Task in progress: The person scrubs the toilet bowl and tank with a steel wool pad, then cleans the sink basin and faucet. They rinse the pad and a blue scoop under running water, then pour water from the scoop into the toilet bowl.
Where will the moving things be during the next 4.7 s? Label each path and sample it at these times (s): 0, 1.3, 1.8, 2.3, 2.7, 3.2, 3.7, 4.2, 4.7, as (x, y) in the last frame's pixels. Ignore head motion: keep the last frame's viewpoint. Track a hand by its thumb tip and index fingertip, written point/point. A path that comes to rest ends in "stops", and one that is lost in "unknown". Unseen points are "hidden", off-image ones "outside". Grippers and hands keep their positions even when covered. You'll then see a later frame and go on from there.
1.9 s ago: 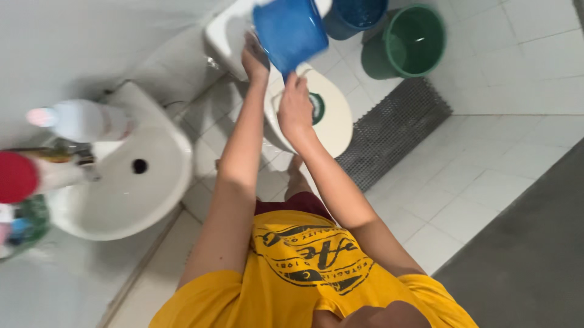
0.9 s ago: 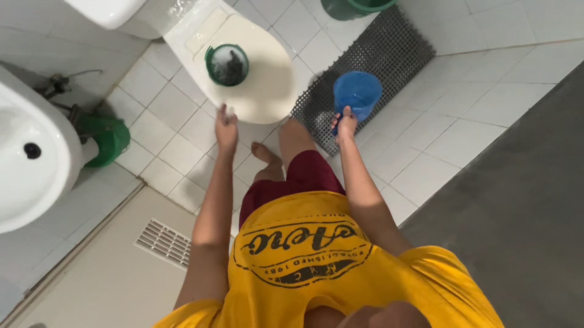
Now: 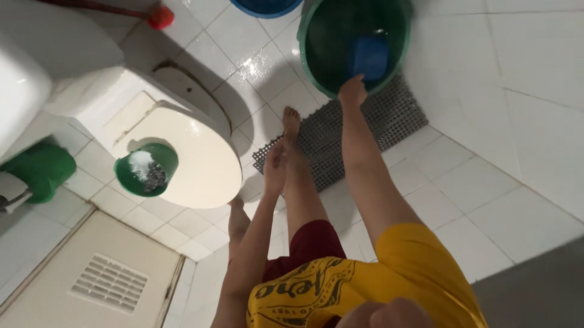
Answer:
blue plastic water scoop: (369, 58) (12, 265) outside (57, 176) (110, 141) (211, 100) (336, 69) (336, 82) (274, 157)
small green bowl with suds and steel wool: (146, 169) (146, 169) (146, 169) (146, 169) (122, 191) (185, 180) (295, 132) (308, 134) (297, 112)
cream toilet lid with seat: (187, 159) (187, 159) (187, 159) (187, 159) (187, 159) (187, 159) (187, 159) (187, 159) (205, 212)
left hand: (286, 156)/(283, 142) (4, 193)/outside outside outside (138, 200)/(139, 197) (190, 199)/(189, 194) (294, 148)/(291, 153) (307, 149)/(298, 146) (240, 225)/(241, 212)
right hand: (347, 80)/(363, 72) (79, 299)/(99, 283) (43, 284)/(54, 257) (91, 204)/(103, 194) (141, 172)/(140, 156) (222, 133)/(230, 114) (338, 93)/(344, 81) (355, 92)/(363, 102) (296, 168)/(306, 168)

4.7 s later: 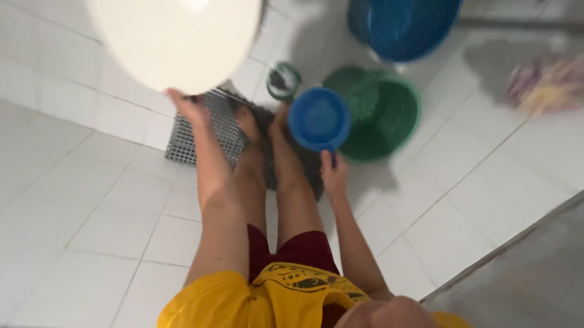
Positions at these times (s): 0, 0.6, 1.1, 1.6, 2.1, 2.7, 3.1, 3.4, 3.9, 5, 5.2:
blue plastic water scoop: (319, 119) outside outside outside outside outside (334, 81) (367, 118) (359, 105) (373, 33) (340, 44)
cream toilet lid with seat: (178, 36) outside outside outside outside outside stops
left hand: (169, 92)/(179, 80) outside outside outside outside outside (319, 95)/(326, 76) (341, 113)/(348, 103) (321, 124)/(328, 116) outside (290, 5)/outside
right hand: (326, 152)/(324, 159) (300, 38)/(304, 77) outside outside outside outside/(234, 17) (338, 113)/(325, 120) (350, 123)/(349, 125) (355, 117)/(349, 124) (374, 94)/(361, 107) (333, 95)/(346, 99)

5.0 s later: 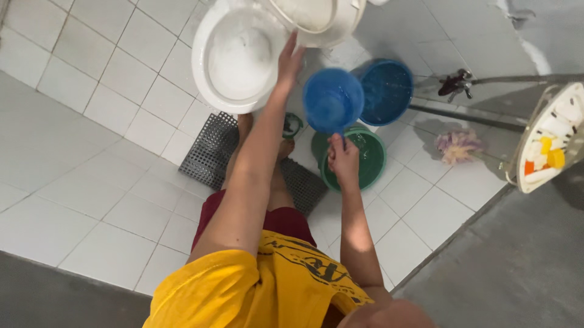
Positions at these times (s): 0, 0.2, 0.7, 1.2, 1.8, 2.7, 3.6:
blue plastic water scoop: (333, 100) (315, 105) (228, 54) (283, 124) (274, 120) (258, 136) (260, 130)
left hand: (302, 48)/(295, 32) (282, 79)/(277, 68) (198, 43)/(193, 38) (224, 98)/(221, 86) (225, 120)/(226, 112) (231, 144)/(226, 135) (259, 145)/(261, 145)
right hand: (335, 134)/(329, 143) (311, 136)/(320, 139) (237, 115)/(242, 93) (272, 135)/(268, 142) (266, 119)/(265, 123) (259, 151)/(261, 155) (278, 148)/(268, 155)

